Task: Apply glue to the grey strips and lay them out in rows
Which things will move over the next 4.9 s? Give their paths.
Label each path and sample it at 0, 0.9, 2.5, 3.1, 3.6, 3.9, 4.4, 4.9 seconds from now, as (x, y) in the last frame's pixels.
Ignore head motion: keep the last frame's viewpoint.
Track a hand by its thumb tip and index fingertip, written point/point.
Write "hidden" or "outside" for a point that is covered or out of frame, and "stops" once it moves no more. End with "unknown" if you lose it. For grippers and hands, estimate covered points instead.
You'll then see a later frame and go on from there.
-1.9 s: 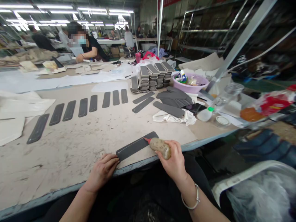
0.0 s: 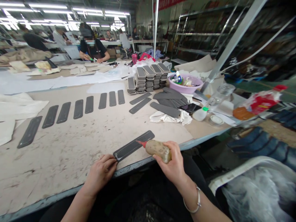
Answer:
glue bottle with red nozzle: (157, 149) (169, 141) hidden (169, 142) (175, 136) (187, 134) (193, 133) (186, 137)
grey rounded strip: (134, 146) (134, 146) (100, 122) (110, 112) stops
grey rounded strip: (165, 110) (165, 110) (165, 110) (165, 110) (165, 110) (165, 110) (166, 109) (117, 134)
left hand: (116, 163)/(117, 163) (118, 162)/(118, 161) (80, 127)/(80, 129) (96, 118)/(95, 117) (107, 108)/(104, 110) (164, 109)/(162, 108) (171, 111)/(168, 113) (119, 137)/(115, 139)
right hand: (157, 155)/(162, 145) (167, 144)/(173, 136) unknown

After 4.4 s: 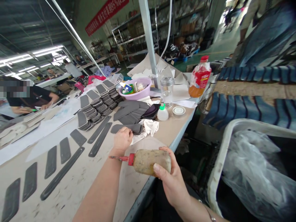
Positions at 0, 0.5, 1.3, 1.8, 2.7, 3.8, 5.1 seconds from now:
glue bottle with red nozzle: (150, 162) (143, 177) (124, 202) outside (117, 186) outside (118, 178)
grey rounded strip: (128, 129) outside (96, 210) (97, 204) (96, 208) stops
left hand: (131, 132)/(130, 133) outside outside outside outside outside outside
right hand: (157, 167)/(162, 151) (146, 182)/(153, 161) (124, 214)/(133, 181) outside (117, 192)/(121, 176) outside/(112, 209) (117, 183)/(120, 166)

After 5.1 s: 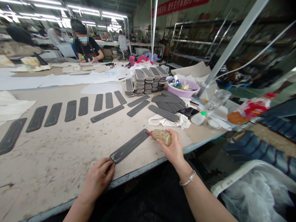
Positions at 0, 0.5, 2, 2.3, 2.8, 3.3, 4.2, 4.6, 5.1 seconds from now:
glue bottle with red nozzle: (161, 136) (163, 144) (168, 138) (180, 135) (190, 132) (185, 135) (132, 168) (129, 168) (156, 144)
grey rounded strip: (130, 146) (128, 146) (109, 120) (108, 122) stops
grey rounded strip: (163, 113) (163, 113) (163, 113) (163, 113) (165, 111) (142, 132) (129, 152) (128, 150) (127, 152)
left hand: (114, 166)/(114, 164) (113, 165)/(114, 164) (102, 123)/(100, 122) (151, 115)/(151, 114) (164, 115)/(161, 115) (135, 139)/(131, 140) (105, 176)/(108, 172) stops
right hand: (159, 139)/(166, 130) (162, 147)/(168, 138) (173, 141)/(176, 134) (188, 137)/(188, 134) (198, 134)/(194, 132) (191, 137)/(190, 133) (132, 177)/(136, 161) (130, 176)/(132, 160) (156, 148)/(162, 139)

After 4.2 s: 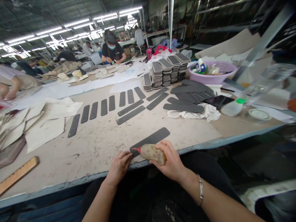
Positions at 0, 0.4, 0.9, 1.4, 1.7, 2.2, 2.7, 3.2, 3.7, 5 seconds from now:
glue bottle with red nozzle: (152, 153) (150, 152) (175, 134) (152, 152) (153, 155) (179, 138) (174, 136) (179, 130) (176, 140) (186, 132)
grey rounded strip: (150, 141) (148, 139) (147, 141) (148, 140) (148, 139) (147, 139) (147, 139) (147, 140) (147, 140) (133, 121)
left hand: (132, 158)/(134, 155) (132, 157)/(134, 155) (132, 158)/(134, 155) (132, 157)/(134, 156) (132, 157)/(134, 155) (134, 158)/(134, 156) (134, 157)/(134, 155) (134, 157)/(134, 155) (134, 156)/(134, 155) (120, 129)/(119, 130)
right hand: (152, 160)/(155, 147) (150, 159)/(152, 147) (175, 138)/(181, 130) (153, 159)/(155, 145) (153, 161)/(155, 148) (178, 142)/(184, 133) (174, 141)/(178, 132) (177, 134)/(183, 126) (175, 144)/(181, 134) (185, 137)/(194, 128)

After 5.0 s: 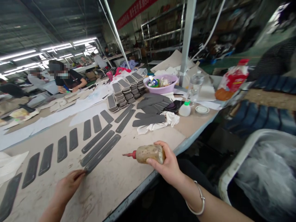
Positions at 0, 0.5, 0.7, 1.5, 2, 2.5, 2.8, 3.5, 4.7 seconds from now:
glue bottle with red nozzle: (149, 154) (167, 139) (170, 137) (157, 149) (135, 184) (134, 186) (149, 161) (135, 183) (144, 173)
grey rounded strip: (148, 121) (148, 121) (150, 120) (136, 167) (133, 171) (128, 169) (127, 172) stops
left hand: (85, 174)/(85, 173) (130, 131)/(129, 128) (137, 126)/(136, 125) (122, 188)/(120, 190) (114, 203)/(120, 195) (116, 202)/(120, 195) stops
right hand: (149, 160)/(156, 145) (172, 142)/(176, 133) (175, 139)/(178, 132) (159, 154)/(164, 141) (138, 193)/(138, 175) (137, 194)/(135, 178) (150, 166)/(152, 154) (137, 192)/(136, 174) (145, 179)/(145, 163)

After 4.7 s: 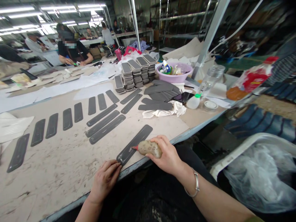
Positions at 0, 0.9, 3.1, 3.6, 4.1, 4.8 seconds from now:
glue bottle with red nozzle: (149, 149) (166, 135) (154, 137) (163, 132) (180, 124) (181, 122)
grey rounded strip: (135, 144) (135, 145) (60, 139) (68, 135) stops
left hand: (119, 169)/(121, 165) (120, 168)/(121, 165) (35, 160)/(39, 157) unknown
right hand: (149, 154)/(151, 141) (165, 138)/(171, 129) (155, 139)/(162, 129) (165, 135)/(172, 125) (185, 126)/(188, 121) (187, 124)/(189, 120)

